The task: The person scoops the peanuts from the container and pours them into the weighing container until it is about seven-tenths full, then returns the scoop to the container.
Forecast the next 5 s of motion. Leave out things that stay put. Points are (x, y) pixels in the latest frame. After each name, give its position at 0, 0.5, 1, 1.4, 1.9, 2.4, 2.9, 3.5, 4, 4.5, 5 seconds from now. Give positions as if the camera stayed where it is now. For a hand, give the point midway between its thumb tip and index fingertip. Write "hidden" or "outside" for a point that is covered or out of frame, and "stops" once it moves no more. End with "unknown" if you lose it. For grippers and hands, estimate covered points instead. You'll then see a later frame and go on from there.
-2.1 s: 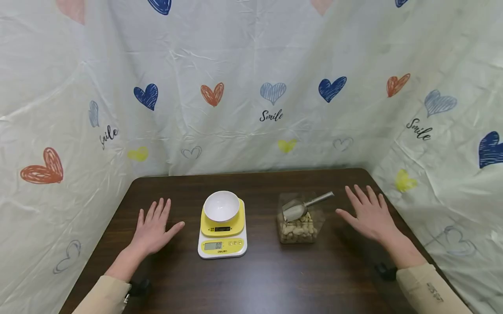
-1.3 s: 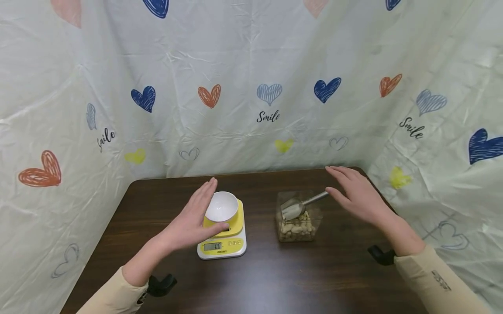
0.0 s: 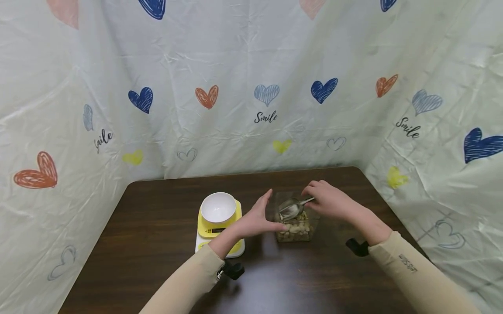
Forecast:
metal scoop: (294, 209) (293, 209) (300, 202) (302, 198) (301, 203) (300, 208) (299, 209) (298, 210) (298, 210) (300, 208) (301, 206)
right hand: (311, 203) (312, 205) (318, 198) (319, 191) (315, 196) (313, 202) (315, 205) (313, 206) (311, 206) (316, 202) (318, 201)

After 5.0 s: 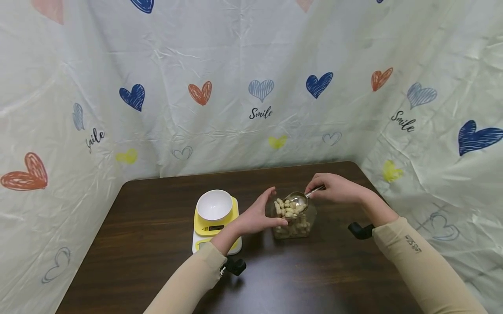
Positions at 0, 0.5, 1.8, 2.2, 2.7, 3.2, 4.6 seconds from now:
metal scoop: (297, 202) (297, 203) (299, 199) (300, 197) (304, 194) (305, 193) (270, 186)
left hand: (287, 204) (288, 203) (287, 204) (288, 203) (288, 203) (287, 203) (213, 203)
right hand: (314, 197) (315, 198) (317, 193) (319, 191) (323, 188) (325, 189) (292, 185)

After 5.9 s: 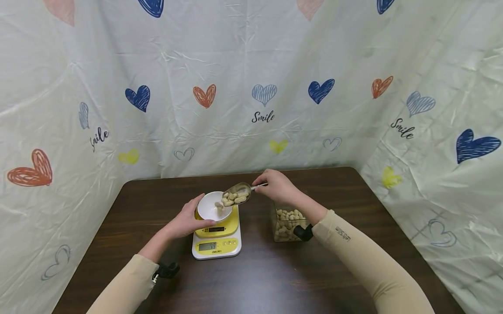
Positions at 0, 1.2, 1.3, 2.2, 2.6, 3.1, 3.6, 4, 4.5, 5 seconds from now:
metal scoop: (240, 193) (260, 181) (265, 180) (302, 188) (304, 197) (299, 200) (295, 206) (292, 210) (294, 208) (296, 205)
left hand: (215, 208) (217, 200) (220, 200) (270, 209) (284, 210) (287, 208) stops
right hand: (260, 189) (282, 180) (287, 180) (325, 186) (325, 192) (317, 195) (309, 200) (307, 207) (309, 202) (313, 198)

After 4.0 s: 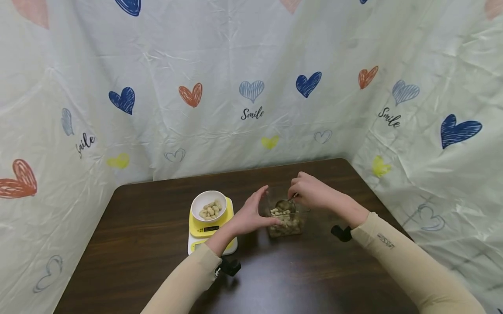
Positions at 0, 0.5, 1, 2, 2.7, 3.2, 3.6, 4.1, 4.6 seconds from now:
metal scoop: (284, 205) (287, 203) (288, 199) (290, 197) (293, 195) (291, 195) (293, 193) (292, 195) (295, 192)
right hand: (299, 201) (301, 196) (304, 192) (307, 191) (311, 188) (309, 189) (311, 186) (310, 189) (315, 186)

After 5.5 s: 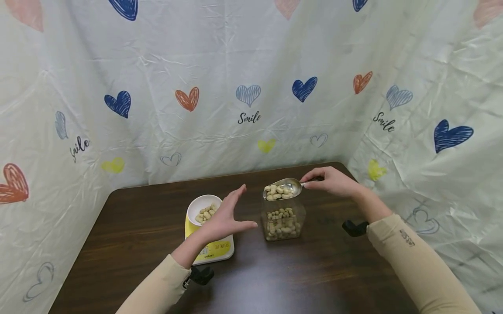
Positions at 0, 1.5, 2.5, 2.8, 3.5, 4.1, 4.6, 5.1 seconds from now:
metal scoop: (288, 188) (243, 191) (227, 194) (229, 192) (239, 189) (267, 184) (286, 185) (289, 192)
right hand: (310, 184) (264, 187) (247, 188) (248, 187) (260, 183) (290, 179) (308, 179) (309, 186)

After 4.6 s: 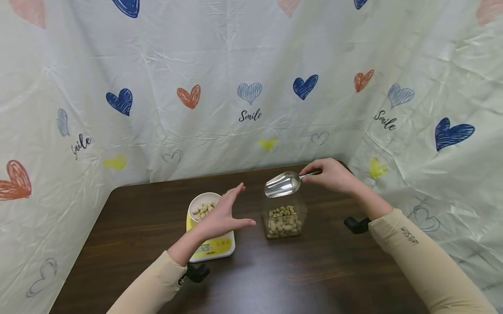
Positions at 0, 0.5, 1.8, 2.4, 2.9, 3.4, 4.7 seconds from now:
metal scoop: (287, 183) (290, 190) (284, 208) (285, 204) (288, 200) stops
left hand: (255, 202) (272, 205) (277, 205) stops
right hand: (308, 177) (310, 184) (296, 203) (300, 198) (305, 192) stops

